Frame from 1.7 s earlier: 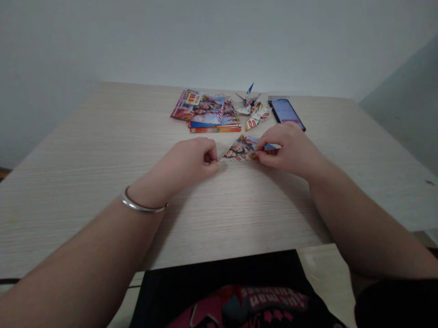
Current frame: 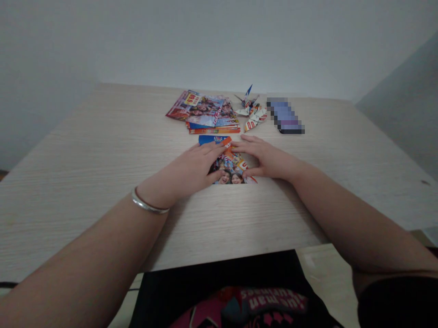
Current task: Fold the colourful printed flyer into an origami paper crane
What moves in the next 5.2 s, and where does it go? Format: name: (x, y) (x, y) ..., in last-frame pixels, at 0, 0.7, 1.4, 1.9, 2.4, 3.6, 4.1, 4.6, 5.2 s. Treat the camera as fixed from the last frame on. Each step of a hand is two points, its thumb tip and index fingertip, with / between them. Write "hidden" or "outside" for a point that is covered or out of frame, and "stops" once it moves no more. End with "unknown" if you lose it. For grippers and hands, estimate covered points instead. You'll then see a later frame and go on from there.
colourful printed flyer sheet: (228, 164) (221, 163) (223, 159) (224, 155) (221, 154) (220, 148) (219, 150) (217, 150) (215, 150)
left hand: (225, 172)/(228, 149) (228, 174)/(226, 154) (231, 190)/(227, 170) (219, 160)/(215, 163) (216, 158)/(210, 157) (226, 165)/(229, 162) (229, 167)/(229, 165) (229, 167)/(236, 159) (236, 173)/(241, 158)
right hand: (241, 177)/(228, 151) (245, 175)/(238, 163) (254, 162)/(250, 164) (254, 163)/(251, 163) (241, 162)/(232, 162) (241, 163)/(237, 166) (244, 158)/(240, 162) (247, 158)/(242, 161) (254, 155)/(248, 157)

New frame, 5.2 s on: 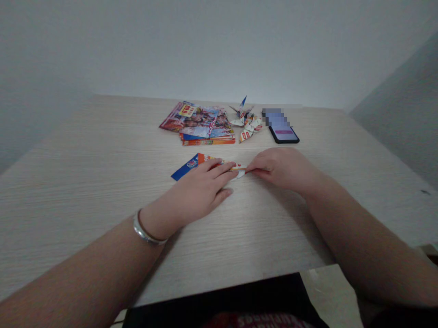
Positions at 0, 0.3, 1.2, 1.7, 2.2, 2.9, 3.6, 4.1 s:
left hand: (234, 192)/(239, 173) (228, 183)/(238, 173) (229, 185)/(236, 168) (234, 193)/(238, 171) stops
right hand: (253, 170)/(246, 172) (250, 170)/(246, 173) (250, 168)/(246, 171) (253, 167)/(248, 169) (253, 167)/(249, 170) (252, 167)/(250, 170) (254, 169)/(250, 172) (262, 162)/(257, 165)

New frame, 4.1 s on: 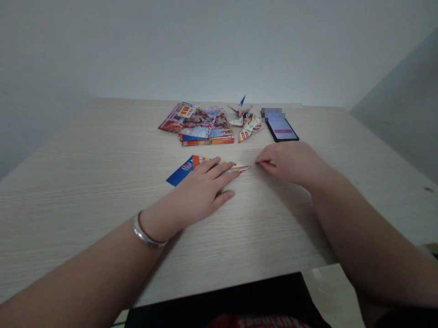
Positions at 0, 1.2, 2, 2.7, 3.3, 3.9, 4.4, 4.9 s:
colourful printed flyer sheet: (205, 168) (206, 168) (222, 163) (222, 164) (225, 164) stops
left hand: (233, 193)/(239, 173) (228, 193)/(238, 175) (230, 194)/(238, 176) (228, 201)/(231, 182) (224, 193)/(212, 197) (226, 196)/(221, 196) (221, 190)/(209, 199) (222, 192)/(208, 201)
right hand: (261, 162)/(256, 164) (244, 176)/(242, 179) (254, 178)/(256, 182) (254, 180)/(258, 184) (256, 179)/(260, 182) (248, 184)/(247, 187) (272, 175)/(276, 178) (273, 172)/(276, 175)

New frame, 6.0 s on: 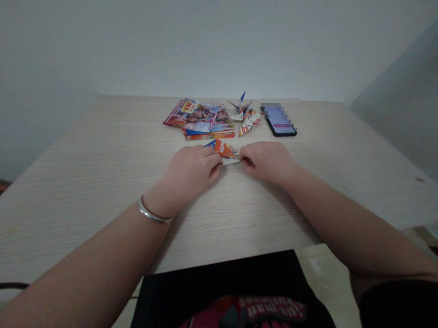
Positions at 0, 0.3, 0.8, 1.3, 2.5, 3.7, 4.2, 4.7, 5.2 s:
colourful printed flyer sheet: (225, 152) (230, 159) (229, 162) (222, 152) (227, 157) (223, 149) (223, 160) (222, 167) (226, 170)
left hand: (221, 167)/(216, 169) (223, 158)/(221, 163) (223, 158)/(221, 166) (207, 150)/(207, 157) (220, 160)/(221, 161) (198, 158)/(199, 159) (210, 162)/(215, 154) (215, 165)/(217, 153) (218, 173)/(217, 160)
right hand: (246, 160)/(243, 161) (241, 159)/(239, 160) (236, 161)/(237, 162) (253, 154)/(251, 154) (234, 159)/(232, 162) (261, 155)/(261, 155) (257, 160)/(253, 162) (237, 170)/(240, 161) (228, 181)/(233, 159)

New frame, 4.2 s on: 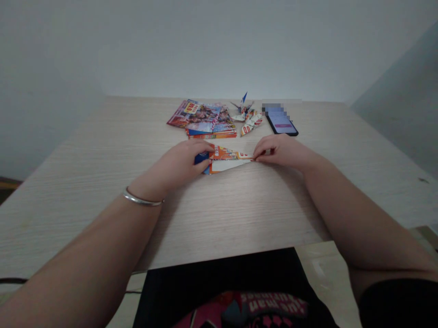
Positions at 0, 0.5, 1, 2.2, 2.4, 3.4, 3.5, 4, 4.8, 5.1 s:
colourful printed flyer sheet: (223, 159) (223, 166) (226, 169) (230, 164) (229, 167) (229, 168) (229, 166) (227, 164) (225, 162) (228, 152)
left hand: (211, 160)/(215, 153) (215, 164)/(218, 152) (218, 171)/(217, 159) (201, 161)/(210, 157) (200, 163)/(207, 160) (205, 179)/(211, 163) (206, 176)/(211, 164) (210, 182)/(217, 161) (211, 181)/(214, 161) (213, 159)/(211, 167)
right hand: (256, 159)/(253, 161) (237, 168)/(240, 160) (228, 179)/(233, 158) (254, 158)/(251, 157) (255, 162)/(252, 162) (253, 180)/(240, 165) (253, 176)/(243, 166) (253, 170)/(243, 165) (250, 169)/(235, 169) (247, 155)/(251, 164)

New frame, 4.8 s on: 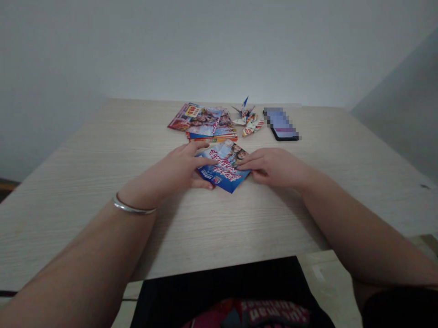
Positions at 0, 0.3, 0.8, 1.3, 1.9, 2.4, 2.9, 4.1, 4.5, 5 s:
colourful printed flyer sheet: (227, 166) (229, 155) (225, 161) (226, 159) (227, 153) (222, 165) (222, 159) (216, 157) (215, 154) (213, 153)
left hand: (212, 185)/(214, 164) (214, 162)/(212, 170) (208, 170)/(200, 162) (195, 171)/(204, 162) (212, 163)/(220, 159) (215, 189)/(223, 179) (223, 175)/(219, 186) (212, 177)/(216, 176) (217, 181)/(216, 177) (216, 181)/(215, 169)
right hand: (251, 173)/(236, 173) (249, 159)/(253, 168) (246, 165)/(249, 159) (259, 166)/(255, 161) (248, 168)/(245, 168) (242, 183)/(240, 177) (242, 179)/(239, 179) (234, 173)/(228, 172) (233, 168)/(229, 170) (233, 167)/(228, 168)

